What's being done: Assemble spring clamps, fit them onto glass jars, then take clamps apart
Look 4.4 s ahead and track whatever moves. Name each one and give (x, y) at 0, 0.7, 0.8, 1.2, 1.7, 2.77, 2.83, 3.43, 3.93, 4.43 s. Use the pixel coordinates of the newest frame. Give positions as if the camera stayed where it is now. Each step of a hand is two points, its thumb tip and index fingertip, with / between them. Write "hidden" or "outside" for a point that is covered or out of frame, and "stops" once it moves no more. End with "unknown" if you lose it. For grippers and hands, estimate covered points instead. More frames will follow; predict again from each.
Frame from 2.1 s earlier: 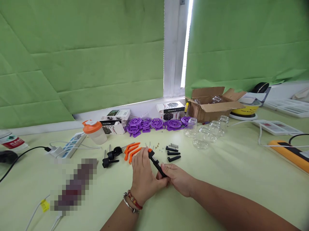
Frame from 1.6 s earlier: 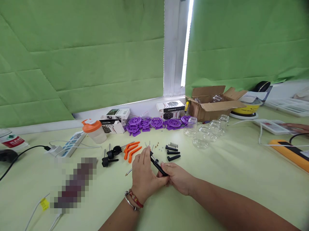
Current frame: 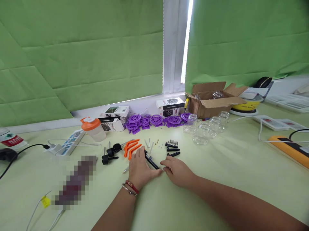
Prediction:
black clamp body with metal rod: (146, 153) (134, 148) (134, 148) (140, 150) (144, 159) (136, 155) stops
black plastic clamp sleeve: (154, 164) (146, 159) (146, 160) (151, 160) (169, 165) (176, 161) (176, 161) (174, 159) (172, 158) (176, 157)
metal coil spring: hidden hidden hidden hidden (147, 161) (163, 163) stops
left hand: (159, 169)/(145, 146) (151, 165)/(139, 142) (151, 165)/(140, 142) (156, 167)/(144, 144) (147, 158)/(144, 150) (161, 166)/(161, 168) (161, 166)/(161, 168) (160, 165)/(161, 167) (160, 164)/(161, 165) (158, 166)/(166, 163)
right hand: (168, 168)/(161, 164) (166, 167)/(157, 154) (164, 163)/(158, 151) (152, 161)/(154, 171) (169, 167)/(168, 164) (175, 163)/(177, 162) (175, 164)/(177, 162) (174, 159)/(173, 162) (173, 158)/(171, 161) (165, 160)/(164, 164)

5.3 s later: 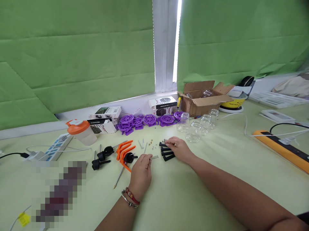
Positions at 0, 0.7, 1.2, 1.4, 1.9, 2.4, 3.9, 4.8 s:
metal coil spring: (154, 157) (155, 159) (158, 158) (171, 135) (169, 138) hidden (166, 139) (169, 141)
left hand: (150, 160)/(154, 157) (150, 161)/(155, 158) (155, 164)/(158, 157) (155, 164)/(156, 156) (155, 165)/(157, 157) (154, 165)/(157, 157) (155, 165)/(156, 157) (122, 152)/(123, 152)
right hand: (166, 145)/(164, 146) (167, 139)/(163, 139) (164, 156)/(159, 156) (173, 138)/(171, 139) (167, 136)/(165, 137) (148, 138)/(146, 139) (166, 140)/(163, 141) (169, 156)/(163, 151)

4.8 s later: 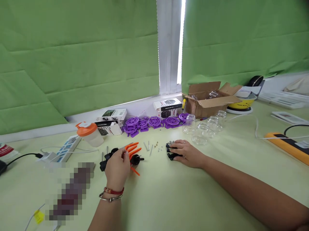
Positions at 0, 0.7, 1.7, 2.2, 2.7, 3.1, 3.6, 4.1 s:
black clamp body with metal rod: (135, 160) (143, 160) (154, 164) (154, 172) (159, 173) (160, 173) (162, 172) (167, 157)
orange angled clamp lever: (134, 171) (143, 178) (151, 183) (150, 185) (157, 184) (159, 186) (160, 186) (137, 175)
small brass nut: hidden hidden hidden hidden (143, 204) (143, 205) (144, 205) (145, 174)
left hand: (129, 153)/(129, 153) (143, 163)/(140, 164) (157, 167)/(155, 161) (154, 160)/(153, 167) unknown
right hand: (175, 159)/(169, 153) (173, 157)/(172, 157) (156, 163)/(160, 168) (157, 170)/(156, 164) (159, 170)/(158, 171) (159, 172)/(158, 172) (161, 172)/(158, 166) (166, 155)/(164, 155)

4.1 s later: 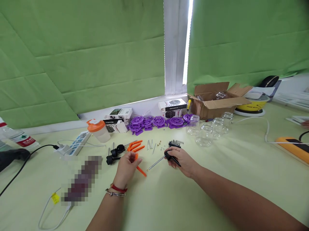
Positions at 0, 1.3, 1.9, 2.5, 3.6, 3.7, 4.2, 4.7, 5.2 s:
black clamp body with metal rod: (168, 155) (166, 160) (167, 158) (167, 158) (168, 166) (169, 165) (169, 160) (151, 183) (110, 175)
orange angled clamp lever: (139, 168) (138, 152) (135, 153) stops
small brass nut: (148, 169) (147, 176) (143, 164) (143, 162) (158, 140) stops
left hand: (143, 159)/(139, 159) (137, 168)/(142, 159) (145, 163)/(144, 171) (143, 161)/(143, 166) (157, 142)/(159, 141) (157, 141)/(159, 141) (160, 139)/(160, 139) (156, 188)/(154, 178) (114, 174)/(114, 170)
right hand: (168, 153)/(166, 153) (165, 159)/(164, 156) (166, 158)/(166, 155) (165, 157)/(166, 156) (165, 175)/(163, 166) (165, 174)/(163, 165) (164, 170)/(164, 158) (156, 189)/(148, 181) (160, 194)/(147, 182)

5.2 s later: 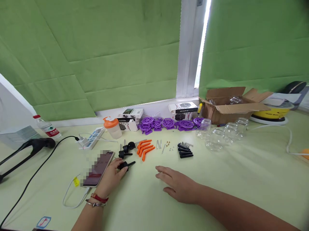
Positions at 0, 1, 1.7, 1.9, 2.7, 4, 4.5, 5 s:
black clamp body with metal rod: (123, 166) (125, 164) (125, 164) (125, 164) (127, 162) (158, 168) (159, 165) (160, 161)
small brass nut: (168, 142) (168, 142) (168, 142) (168, 142) (168, 142) (172, 138) (183, 159) hidden
left hand: (126, 166)/(125, 163) (186, 221)/(192, 184) (186, 214)/(186, 174) (187, 214)/(187, 175) (132, 160)/(128, 162) (153, 174)/(161, 160) (165, 167)/(159, 165) (166, 163)/(163, 158)

